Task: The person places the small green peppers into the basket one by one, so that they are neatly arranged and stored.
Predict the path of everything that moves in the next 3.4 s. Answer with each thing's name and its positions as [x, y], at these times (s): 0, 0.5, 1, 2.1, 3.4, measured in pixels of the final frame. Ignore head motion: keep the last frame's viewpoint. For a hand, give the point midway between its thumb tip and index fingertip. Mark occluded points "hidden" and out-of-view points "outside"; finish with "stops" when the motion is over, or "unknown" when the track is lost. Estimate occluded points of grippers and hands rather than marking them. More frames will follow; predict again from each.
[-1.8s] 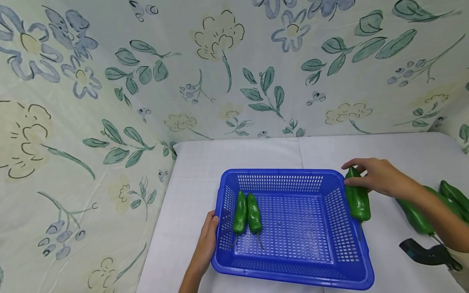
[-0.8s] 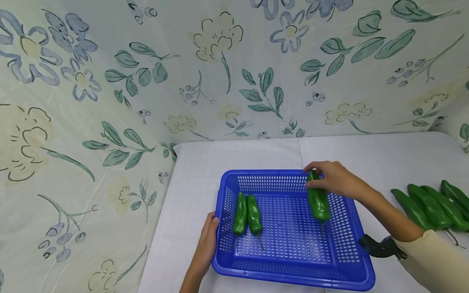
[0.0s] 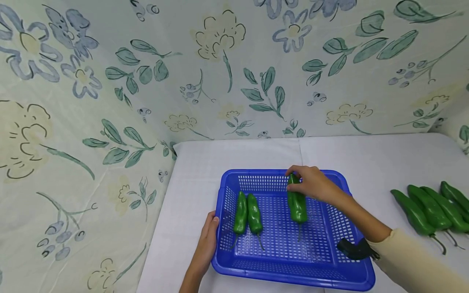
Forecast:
green pepper: [296, 199] [283, 203] [276, 206] [267, 213] [268, 214]
right hand: [290, 182] [277, 187] [270, 189] [261, 197] [264, 193]

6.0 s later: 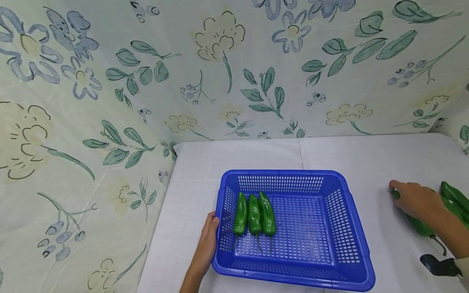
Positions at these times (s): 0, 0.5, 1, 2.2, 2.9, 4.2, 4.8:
green pepper: [415, 216] [409, 210] [403, 203] [378, 187] [358, 184] [308, 193] [292, 203]

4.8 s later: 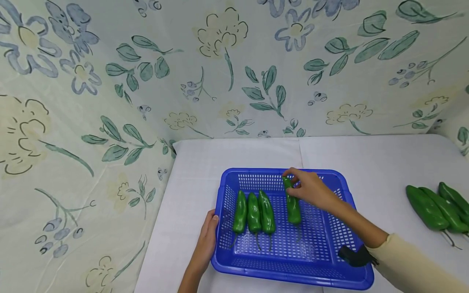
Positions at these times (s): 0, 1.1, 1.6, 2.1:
green pepper: [292, 202] [279, 214] stops
right hand: [289, 185] [276, 199] [275, 197] [278, 196]

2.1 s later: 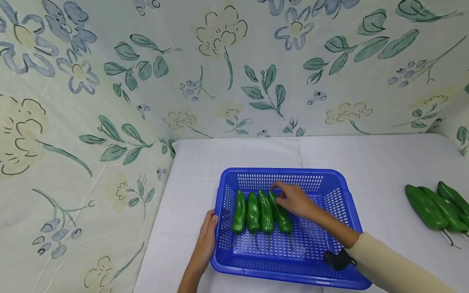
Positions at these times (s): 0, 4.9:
green pepper: [425, 208] [402, 186]
right hand: [278, 196] [401, 167]

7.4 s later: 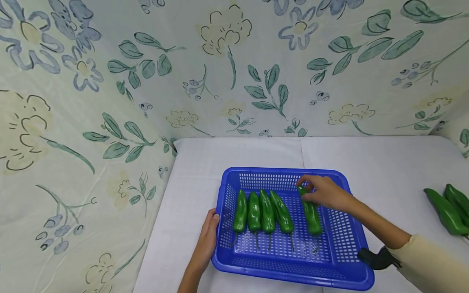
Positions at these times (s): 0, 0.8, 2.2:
green pepper: [311, 211] [294, 217] [297, 215]
right hand: [304, 193] [288, 201] [310, 183]

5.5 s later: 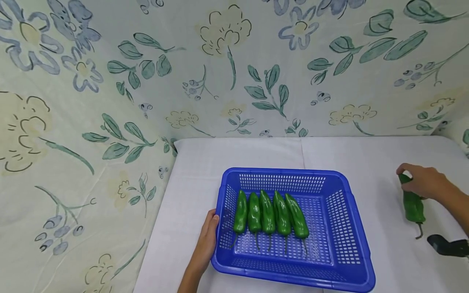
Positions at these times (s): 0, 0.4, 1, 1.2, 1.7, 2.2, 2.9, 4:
green pepper: hidden [398, 192] [373, 185] [365, 184] [355, 186] [335, 195] [319, 210] [307, 219]

